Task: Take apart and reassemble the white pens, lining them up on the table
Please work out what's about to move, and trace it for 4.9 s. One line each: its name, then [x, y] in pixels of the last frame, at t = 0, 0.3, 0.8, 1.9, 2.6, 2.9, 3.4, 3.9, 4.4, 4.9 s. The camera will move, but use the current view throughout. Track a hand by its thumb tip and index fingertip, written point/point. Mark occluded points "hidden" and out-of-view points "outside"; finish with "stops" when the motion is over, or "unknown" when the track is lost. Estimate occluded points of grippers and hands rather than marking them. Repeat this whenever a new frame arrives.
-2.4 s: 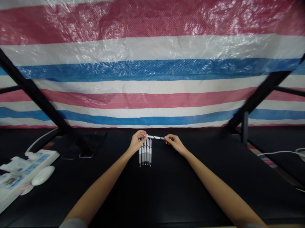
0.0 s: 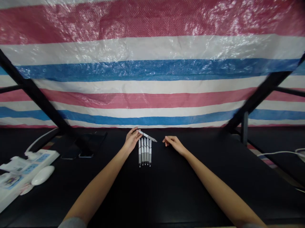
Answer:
white pen with grey grip: [147, 136] [142, 141] [144, 144] [142, 145] [140, 145] [141, 145] [141, 146] [141, 146] [142, 147] [143, 148]
left hand: [139, 130]/[137, 128] [140, 131]/[140, 128] [142, 132]/[143, 130] [142, 131]/[143, 130] [141, 131]/[142, 129] [142, 131]/[142, 129] [141, 131]/[141, 130] [141, 131]/[142, 130] [143, 132]/[142, 132] [144, 133]/[145, 132]

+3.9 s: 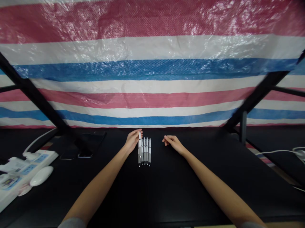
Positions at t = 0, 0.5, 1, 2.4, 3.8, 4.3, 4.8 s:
white pen with grey grip: [141, 146] [142, 146] [143, 147] hidden [167, 149] stops
white pen with grey grip: [150, 153] [150, 153] [150, 153] [173, 153] [178, 156] stops
left hand: [141, 130]/[141, 130] [142, 131]/[142, 131] [144, 132]/[145, 131] [177, 156]/[174, 145] [146, 138]/[145, 136] stops
right hand: [164, 136]/[163, 142] [164, 136]/[162, 142] [164, 136]/[162, 142] [183, 128]/[175, 133] stops

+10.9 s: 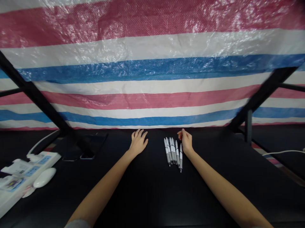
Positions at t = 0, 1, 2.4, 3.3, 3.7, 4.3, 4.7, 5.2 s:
right hand: [183, 128]/[178, 134] [183, 128]/[178, 134] [183, 128]/[178, 134] [183, 128]/[178, 134] [183, 128]/[178, 134] [183, 129]/[178, 136] [173, 156]/[172, 145] [171, 168]/[169, 150]

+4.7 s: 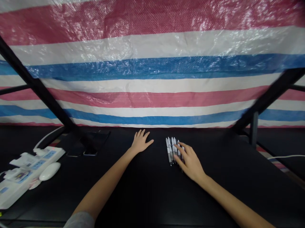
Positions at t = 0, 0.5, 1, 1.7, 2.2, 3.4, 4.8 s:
white pen with grey grip: [168, 151] [168, 151] [168, 151] [168, 151] [167, 151] [156, 140] [153, 140]
right hand: [174, 155]/[174, 145] [172, 167]/[170, 149] [174, 161]/[171, 147] [165, 152]/[167, 152] [166, 151]/[166, 151] [160, 141]/[156, 140] [159, 140]/[159, 140]

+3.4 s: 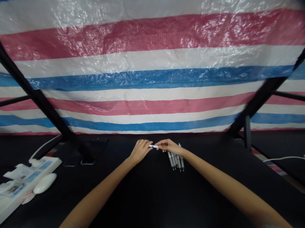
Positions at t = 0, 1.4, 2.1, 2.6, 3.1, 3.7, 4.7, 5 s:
white pen with grey grip: [154, 146] [152, 146] [152, 146] [152, 147] [154, 146] [153, 146] [146, 143] [144, 142]
left hand: [152, 147]/[152, 142] [144, 143]/[142, 148] [144, 143]/[143, 148] [144, 143]/[143, 148] [151, 146]/[149, 147] [150, 145]/[149, 148] [143, 140]/[142, 144] [140, 140]/[140, 143]
right hand: [158, 147]/[154, 146] [157, 146]/[157, 146] [156, 147]/[155, 147] [156, 148]/[156, 148] [159, 147]/[159, 146] [158, 147]/[159, 146] [160, 144]/[159, 144] [161, 143]/[160, 144]

